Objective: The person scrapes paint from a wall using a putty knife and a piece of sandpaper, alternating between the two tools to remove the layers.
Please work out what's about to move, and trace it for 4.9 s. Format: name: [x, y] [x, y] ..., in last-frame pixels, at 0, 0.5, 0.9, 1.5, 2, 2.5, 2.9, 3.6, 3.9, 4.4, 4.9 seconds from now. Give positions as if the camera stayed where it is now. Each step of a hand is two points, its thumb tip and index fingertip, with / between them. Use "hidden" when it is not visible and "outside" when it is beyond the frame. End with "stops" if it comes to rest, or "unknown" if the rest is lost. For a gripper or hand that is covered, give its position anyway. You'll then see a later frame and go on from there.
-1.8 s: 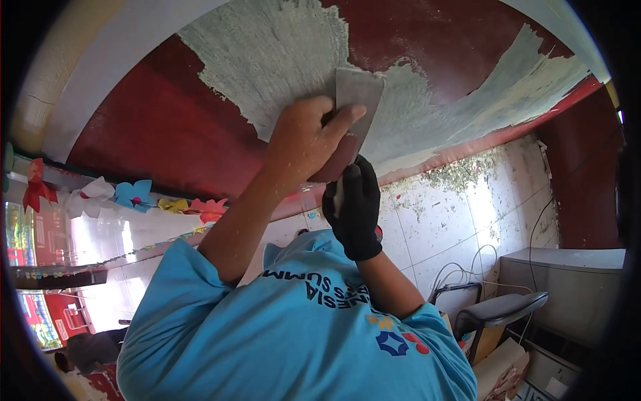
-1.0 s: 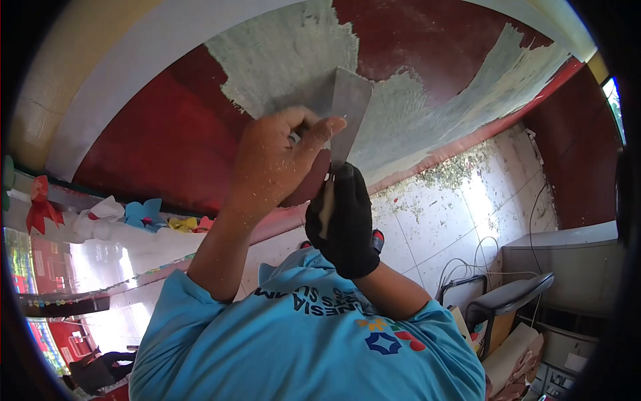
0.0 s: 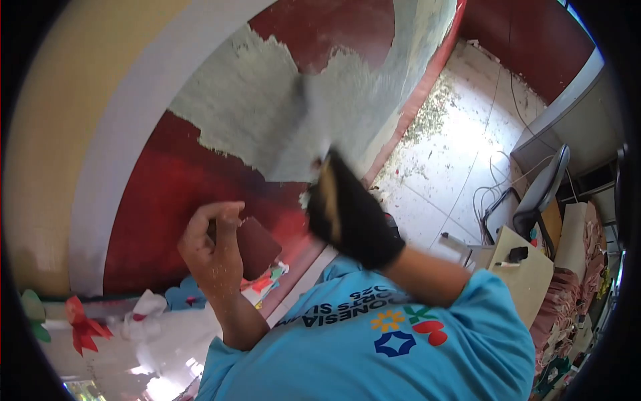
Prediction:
metal putty knife with wooden handle: [317, 138] [315, 147] [407, 116] [393, 120] [402, 98] [392, 96] [397, 84] [415, 139] [371, 128] [412, 129] [347, 122]
reddish-brown sandpaper piece: [254, 247] [271, 225] [280, 218] [313, 174] [346, 138] [310, 121] [296, 120] [336, 150] [364, 172] [357, 211] [362, 167]
left hand: [229, 205]/[232, 205] [249, 182]/[252, 185] [260, 181]/[264, 183] [287, 140]/[288, 155] [321, 105]/[313, 125] [291, 96]/[273, 117] [274, 94]/[258, 115] [314, 126]/[314, 136] [359, 129]/[353, 134] [379, 172]/[370, 178] [349, 122]/[352, 137]
right hand: [324, 172]/[318, 166] [330, 165]/[313, 185] [403, 130]/[394, 128] [365, 138]/[377, 128] [391, 119]/[402, 110] [401, 109]/[401, 99] [404, 95]/[405, 87] [419, 157]/[420, 155] [387, 143]/[380, 129] [410, 159]/[413, 139] [360, 164]/[354, 128]

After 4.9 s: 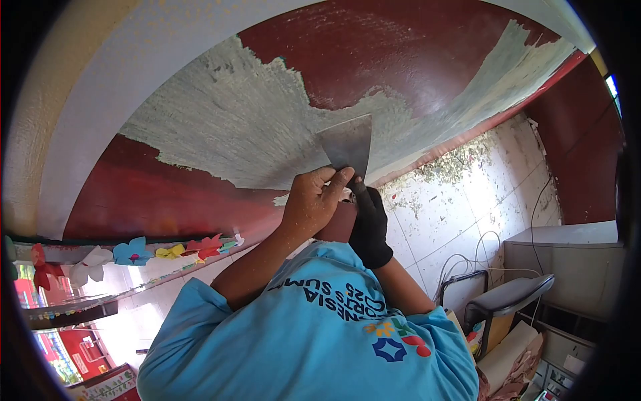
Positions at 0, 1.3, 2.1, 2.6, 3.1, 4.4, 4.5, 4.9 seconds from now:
metal putty knife with wooden handle: [354, 163] [362, 160] [342, 164] [328, 178] [315, 168] [285, 182] [299, 175] [314, 170]
reddish-brown sandpaper piece: [338, 223] [356, 203] [336, 208] [320, 223] [309, 217] [275, 241] [287, 232] [308, 223]
left hand: [351, 170]/[348, 183] [357, 153]/[344, 176] [340, 154]/[318, 182] [328, 161]/[304, 181] [316, 163]/[286, 189] [294, 169]/[262, 192] [301, 162]/[267, 184] [324, 169]/[289, 187]
right hand: [344, 208]/[356, 174] [366, 194]/[355, 185] [339, 206]/[332, 197] [319, 208]/[312, 194] [290, 225]/[288, 207] [270, 236]/[254, 241] [255, 256]/[258, 236] [279, 236]/[284, 225]

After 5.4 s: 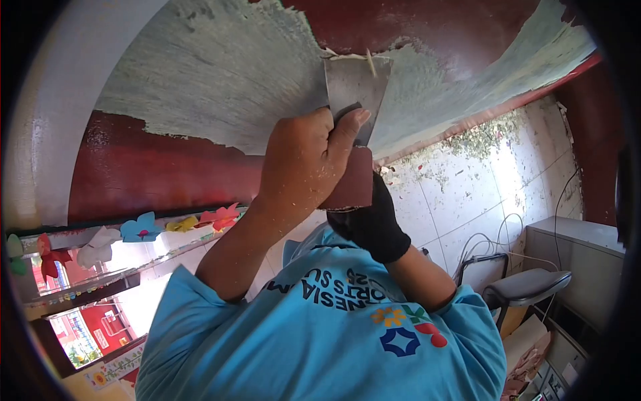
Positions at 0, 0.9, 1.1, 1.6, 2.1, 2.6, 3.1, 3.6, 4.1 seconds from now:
metal putty knife with wooden handle: [361, 125] [372, 122] [381, 133] [385, 124] [393, 119] [389, 127] [402, 115] [425, 104] [418, 114]
reddish-brown sandpaper piece: [352, 180] [363, 181] [373, 188] [378, 179] [386, 174] [380, 174] [394, 169] [420, 158] [415, 164]
left hand: [361, 120]/[330, 148] [368, 126]/[345, 149] [378, 125]/[353, 150] [383, 128]/[358, 152] [387, 119]/[362, 145] [384, 119]/[361, 148] [397, 119]/[371, 149] [424, 104]/[399, 131] [420, 112]/[403, 138]
right hand: [331, 207]/[331, 182] [354, 190]/[355, 155] [367, 188]/[368, 153] [377, 170]/[373, 145] [384, 170]/[381, 156] [383, 155]/[378, 145] [397, 162]/[393, 149] [422, 145]/[419, 137] [425, 138]/[417, 137]

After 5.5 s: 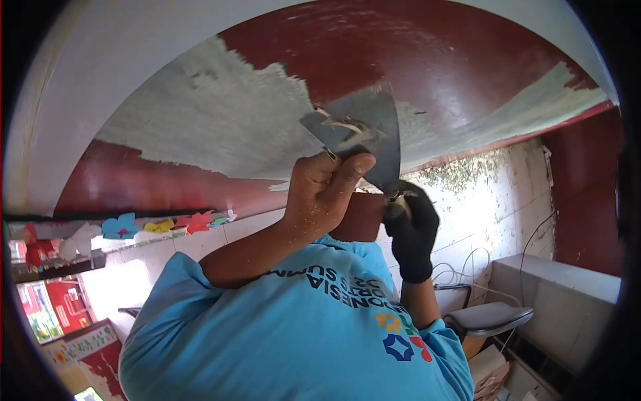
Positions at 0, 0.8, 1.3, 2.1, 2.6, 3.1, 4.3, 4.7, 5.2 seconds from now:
metal putty knife with wooden handle: [379, 160] [377, 224] [340, 189] [335, 167] [315, 173] [307, 168] [258, 190] [252, 211] [273, 195]
reddish-brown sandpaper piece: [360, 218] [303, 234] [311, 244] [303, 224] [277, 231] [275, 226] [221, 254] [160, 283] [182, 282]
left hand: [363, 163]/[360, 180] [333, 210]/[326, 190] [339, 195]/[325, 203] [329, 173]/[300, 187] [313, 172]/[283, 187] [299, 172]/[267, 190] [255, 179]/[204, 180] [163, 217]/[162, 199] [197, 234]/[196, 214]
right hand: [385, 206]/[386, 188] [380, 238]/[382, 242] [335, 220]/[332, 208] [307, 222]/[319, 189] [288, 225]/[298, 194] [277, 214]/[282, 194] [235, 227]/[189, 247] [275, 214]/[210, 227] [281, 208]/[224, 228]

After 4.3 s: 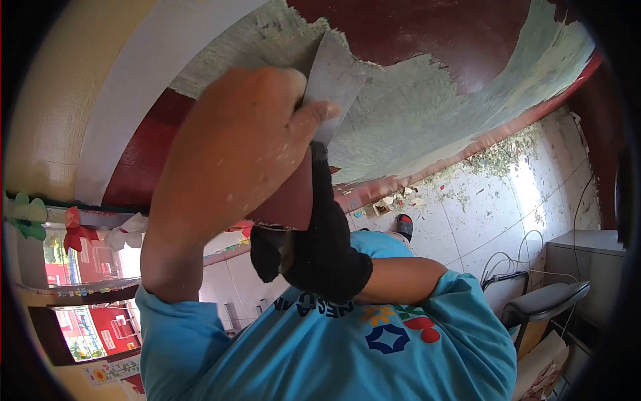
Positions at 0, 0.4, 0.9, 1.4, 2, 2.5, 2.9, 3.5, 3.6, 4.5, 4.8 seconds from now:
metal putty knife with wooden handle: [320, 130] [314, 164] [332, 154] [344, 142] [382, 111] [363, 137] [431, 135] [419, 207] [420, 219] [499, 226] [530, 209]
reddish-brown sandpaper piece: [288, 195] [219, 230] [243, 240] [297, 200] [318, 194] [331, 196] [358, 195] [373, 215] [371, 208] [470, 213] [509, 198]
left hand: [318, 114]/[271, 124] [232, 151]/[229, 143] [262, 181]/[261, 169] [318, 136]/[313, 123] [340, 141]/[329, 147] [362, 151]/[343, 156] [392, 150]/[380, 151] [391, 165]/[391, 168] [383, 157]/[386, 160] [501, 186]/[493, 184] [532, 167]/[527, 167]
right hand: [300, 175]/[252, 203] [337, 161]/[272, 189] [341, 162]/[285, 199] [349, 149]/[305, 184] [392, 128]/[361, 151] [380, 144]/[365, 156] [444, 131]/[397, 156] [412, 233]/[406, 226] [415, 243]/[416, 231] [498, 253]/[498, 238] [528, 241]/[526, 226]

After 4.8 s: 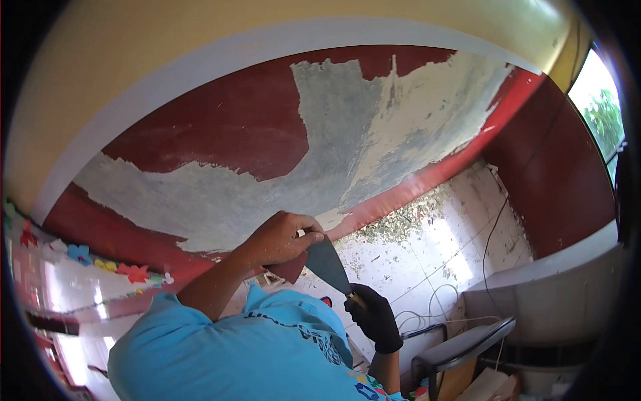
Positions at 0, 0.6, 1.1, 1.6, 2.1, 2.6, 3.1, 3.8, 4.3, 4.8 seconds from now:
metal putty knife with wooden handle: [335, 275] [363, 155] [360, 132] [364, 124] [357, 112] [359, 108] [351, 105] [341, 107] [339, 114] [353, 129]
reddish-brown sandpaper piece: [288, 266] [335, 200] [359, 177] [372, 161] [357, 150] [358, 147] [353, 145] [341, 150] [338, 156] [356, 166]
left hand: [319, 237]/[318, 237] [349, 142]/[352, 168] [341, 128]/[359, 146] [345, 112]/[358, 127] [341, 101]/[343, 125] [343, 98]/[345, 122] [336, 94]/[337, 124] [320, 97]/[325, 121] [320, 104]/[323, 129] [335, 118]/[346, 133]
right hand: [347, 305]/[348, 291] [371, 194]/[377, 162] [390, 170]/[374, 136] [384, 162]/[371, 149] [350, 192]/[352, 152] [355, 181]/[357, 144] [357, 168]/[354, 140] [342, 158]/[335, 141] [342, 160]/[334, 148] [374, 147]/[359, 147]

